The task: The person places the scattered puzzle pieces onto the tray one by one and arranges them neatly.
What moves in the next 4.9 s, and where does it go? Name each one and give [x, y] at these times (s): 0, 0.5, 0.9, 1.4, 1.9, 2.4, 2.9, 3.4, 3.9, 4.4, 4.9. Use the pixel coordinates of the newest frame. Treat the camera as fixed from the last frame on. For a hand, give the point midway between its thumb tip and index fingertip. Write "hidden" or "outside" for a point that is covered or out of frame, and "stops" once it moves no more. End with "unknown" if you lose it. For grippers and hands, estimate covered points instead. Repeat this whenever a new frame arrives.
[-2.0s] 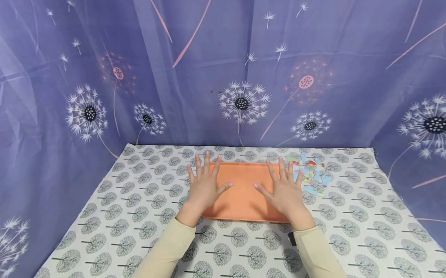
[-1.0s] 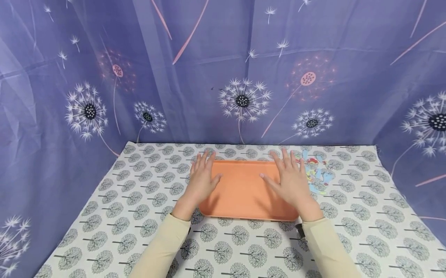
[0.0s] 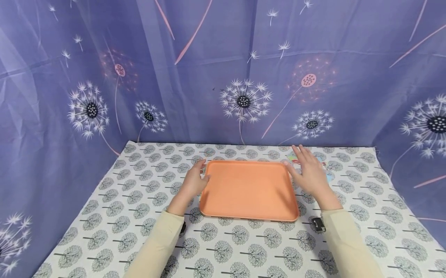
light blue puzzle piece: [295, 173] [295, 173] [295, 173] [295, 173] [295, 173] [295, 173] [295, 173] [295, 170] [284, 163] [269, 160] [251, 158]
left hand: [210, 167] [205, 172] [204, 175] [205, 178] stops
right hand: [291, 153] [301, 152] [304, 152] [301, 160] [299, 169] [298, 173] [298, 173] [298, 167] [288, 159] [274, 157] [257, 156]

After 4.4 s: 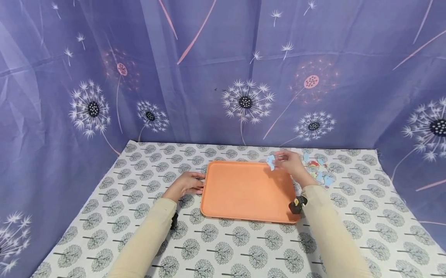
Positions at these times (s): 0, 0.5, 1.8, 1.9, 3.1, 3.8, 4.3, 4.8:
light blue puzzle piece: [271, 161] [253, 159] [218, 166] [217, 166] [215, 170] stops
right hand: [276, 159] [258, 157] [222, 164] [221, 165] [218, 167] [228, 158] [247, 149] [273, 144]

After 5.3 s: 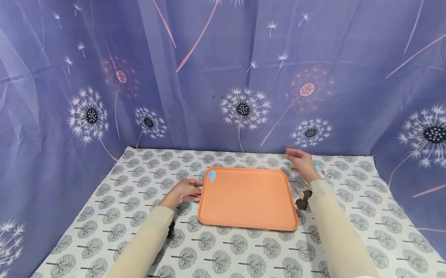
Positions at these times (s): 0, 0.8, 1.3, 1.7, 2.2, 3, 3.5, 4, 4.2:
green and red puzzle piece: [292, 166] [292, 166] [292, 167] [293, 167] [286, 162] [256, 159] [239, 165] [226, 172] [225, 174]
right hand: [289, 152] [294, 165] [295, 167] [297, 165] [291, 158] [262, 156] [244, 161] [232, 168] [230, 170]

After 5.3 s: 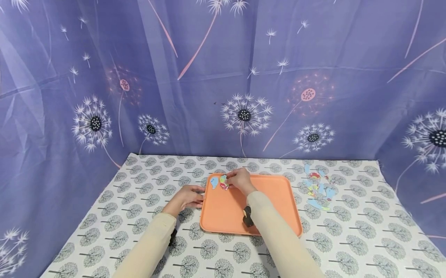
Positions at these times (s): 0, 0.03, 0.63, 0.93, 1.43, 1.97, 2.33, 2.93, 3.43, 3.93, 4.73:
right hand: [228, 180] [228, 180] [228, 180] [230, 178] [241, 170] [266, 161] [287, 162] [308, 173] [313, 183] stops

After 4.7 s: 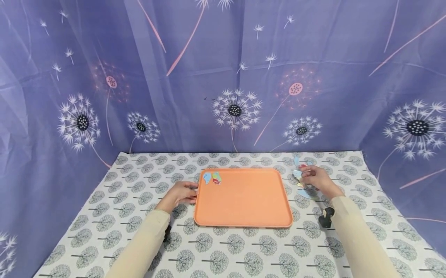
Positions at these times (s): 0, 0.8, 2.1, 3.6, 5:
blue and yellow puzzle piece: [298, 178] [277, 167] [236, 169] [224, 177] [226, 177]
right hand: [302, 174] [282, 164] [240, 166] [229, 173] [250, 163]

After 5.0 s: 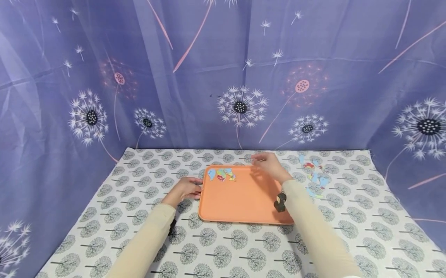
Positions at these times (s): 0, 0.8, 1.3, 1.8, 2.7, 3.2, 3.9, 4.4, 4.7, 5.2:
blue puzzle piece with yellow-green tip: [314, 178] [314, 178] [314, 178] [313, 177] [310, 171] [299, 165] [278, 162] [259, 163] [251, 166] [243, 172]
right hand: [254, 161] [299, 159] [317, 169] [317, 177] [315, 168] [304, 163] [284, 159] [265, 161] [257, 164] [247, 169]

